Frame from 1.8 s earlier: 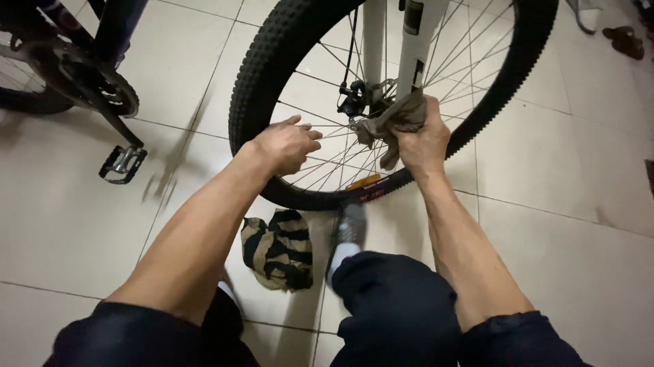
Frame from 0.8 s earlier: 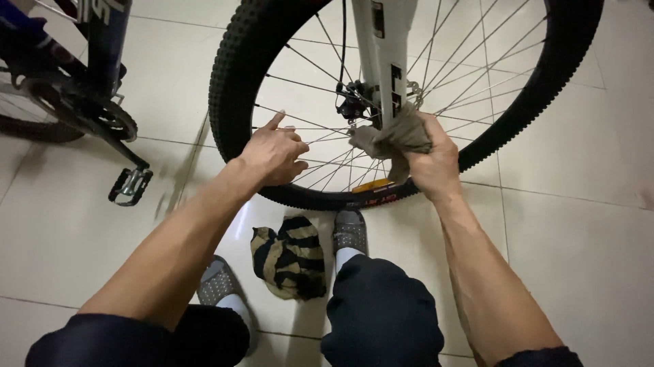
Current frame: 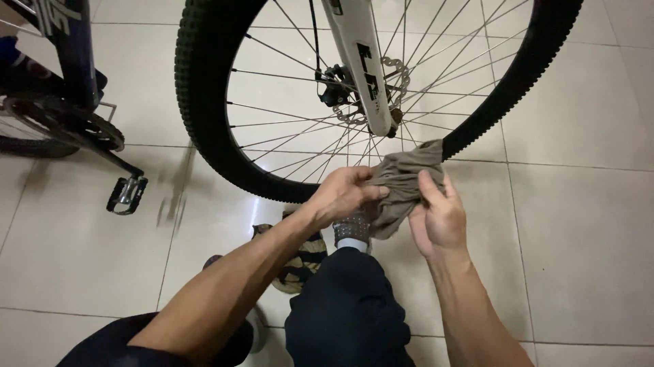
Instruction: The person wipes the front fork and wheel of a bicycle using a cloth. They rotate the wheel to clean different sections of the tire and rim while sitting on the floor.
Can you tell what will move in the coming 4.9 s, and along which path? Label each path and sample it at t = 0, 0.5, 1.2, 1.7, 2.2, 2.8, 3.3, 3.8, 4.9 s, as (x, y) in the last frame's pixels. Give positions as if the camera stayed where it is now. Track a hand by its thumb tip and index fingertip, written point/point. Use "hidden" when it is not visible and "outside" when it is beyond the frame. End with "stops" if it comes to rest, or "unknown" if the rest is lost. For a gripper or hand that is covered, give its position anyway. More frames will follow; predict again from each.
grey-brown cleaning cloth: (405, 181) (385, 158) (382, 160) (381, 158) (383, 156) (389, 186) (416, 153) (398, 152) (404, 126)
left hand: (391, 193)/(387, 185) (378, 176)/(378, 179) (383, 194)/(384, 194) (394, 194)/(393, 193) (390, 187)/(390, 187) (376, 178)/(376, 181) (376, 128)/(354, 120) (382, 106)/(367, 94) (383, 105)/(362, 78)
right hand: (424, 175)/(422, 153) (395, 145)/(398, 123) (390, 161)/(393, 129) (384, 155)/(387, 127) (387, 142)/(391, 115) (401, 172)/(407, 155) (417, 141)/(411, 130) (395, 154)/(397, 145) (404, 135)/(400, 121)

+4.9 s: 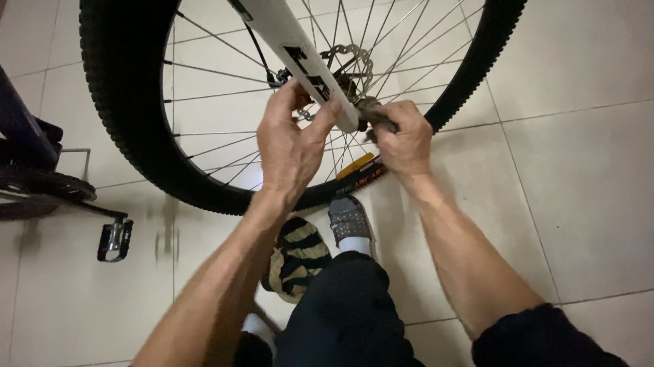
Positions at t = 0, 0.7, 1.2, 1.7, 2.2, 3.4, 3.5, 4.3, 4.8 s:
grey-brown cleaning cloth: (375, 115) (388, 136) (383, 137) (396, 73) (406, 68) (299, 89) (290, 47) (324, 115) (331, 114)
left hand: (338, 101)/(312, 76) (245, 145)/(240, 107) (244, 146)/(229, 86) (233, 139)/(231, 88) (238, 131)/(231, 87) (236, 117)/(233, 92) (231, 119)/(231, 91) (229, 118)/(226, 97) (226, 119)/(225, 94)
right hand: (377, 124)/(370, 110) (389, 132)/(391, 115) (386, 142)/(381, 131) (399, 67)/(397, 55) (412, 69)/(413, 39) (310, 110)/(295, 40) (307, 79)/(271, 4) (339, 134)/(316, 80) (346, 125)/(329, 70)

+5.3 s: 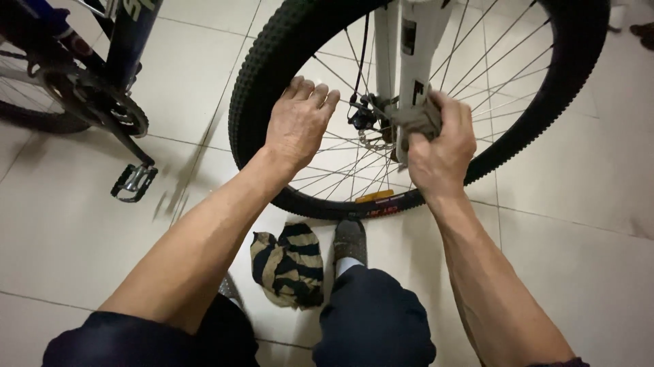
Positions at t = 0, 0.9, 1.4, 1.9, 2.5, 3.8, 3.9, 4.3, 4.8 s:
grey-brown cleaning cloth: (415, 117) outside outside outside (423, 72) outside outside outside outside
left hand: (326, 108)/(338, 93) (319, 109)/(326, 89) (318, 107)/(337, 88) (319, 112)/(328, 89) (408, 95)/(426, 93) outside outside outside outside
right hand: (415, 128)/(427, 92) outside outside outside (421, 82)/(438, 40) (406, 59)/outside (407, 63)/outside (406, 59)/outside (410, 72)/outside

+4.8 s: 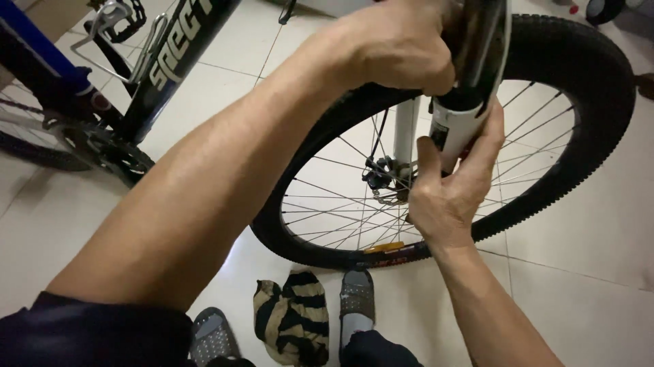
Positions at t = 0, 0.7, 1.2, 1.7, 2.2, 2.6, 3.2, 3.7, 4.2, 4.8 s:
grey-brown cleaning cloth: (453, 36) (411, 29) hidden hidden hidden hidden hidden hidden hidden hidden
left hand: (430, 81)/(451, 71) (408, 53)/(435, 9) (419, 61)/(430, 54) (411, 70)/(460, 38) (408, 79)/(451, 49) (420, 80)/(454, 57) (415, 23)/(434, 14) (412, 56)/(421, 55) (448, 32)/(466, 27) (428, 41)/(465, 24)
right hand: (426, 150)/(483, 93) (461, 87)/(482, 5) (489, 100)/(462, 49) (439, 125)/(491, 49) (426, 139)/(465, 71) (428, 143)/(461, 75) (424, 141)/(456, 75) (428, 143)/(457, 79) (424, 148)/(447, 84) (425, 152)/(445, 88)

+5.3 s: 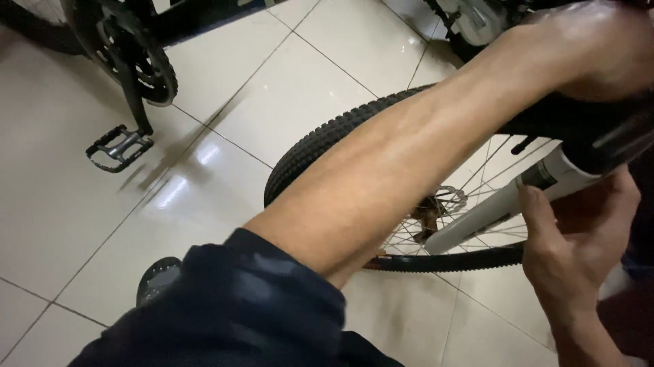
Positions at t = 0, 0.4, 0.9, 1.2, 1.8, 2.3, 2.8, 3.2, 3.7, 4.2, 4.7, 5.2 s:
grey-brown cleaning cloth: hidden hidden hidden outside (642, 33) outside outside (622, 23) (620, 21) (609, 42) (632, 11) (629, 75)
left hand: (611, 71)/(593, 88) (606, 122)/(620, 119) (610, 76)/(619, 94) (606, 78)/(605, 93) (633, 47)/(629, 8) outside/(653, 29) outside outside outside outside outside (630, 102)/(621, 101)
right hand: (529, 198)/(595, 151) (534, 200)/(603, 152) (531, 197)/(601, 150) (533, 201)/(600, 152) (526, 198)/(604, 154) (527, 195)/(609, 154) (527, 194)/(607, 153) (528, 201)/(608, 159) (523, 202)/(595, 165) (530, 203)/(604, 164) (524, 200)/(590, 164) (530, 198)/(592, 161)

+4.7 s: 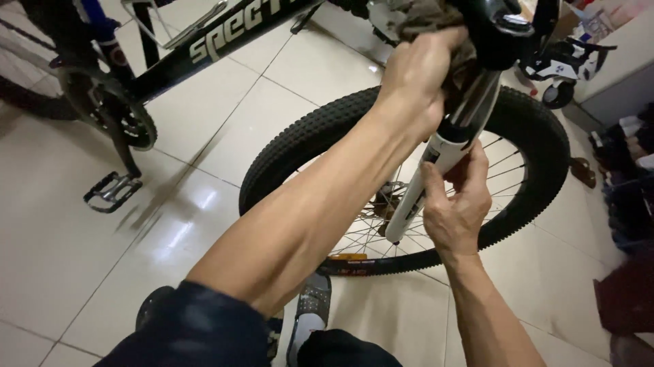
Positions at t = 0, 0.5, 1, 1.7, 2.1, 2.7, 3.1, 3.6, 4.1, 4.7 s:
grey-brown cleaning cloth: (446, 31) (428, 67) (512, 154) (467, 4) (460, 24) (460, 15) (481, 90) (485, 80) (501, 101) (531, 52)
left hand: (457, 31)/(471, 42) (430, 82)/(435, 84) (492, 149)/(498, 156) (448, 165)/(435, 148) (443, 167)/(435, 152) (438, 166)/(431, 150) (436, 168)/(439, 157) (440, 165)/(432, 154) (429, 170)/(432, 147) (448, 162)/(440, 142)
right hand: (427, 170)/(460, 134) (427, 166)/(458, 131) (519, 158)/(529, 129) (446, 3)/outside (474, 22)/outside (480, 23)/outside (512, 128)/(521, 74) (518, 91)/(517, 75) (511, 116)/(512, 81) (513, 62)/(513, 53)

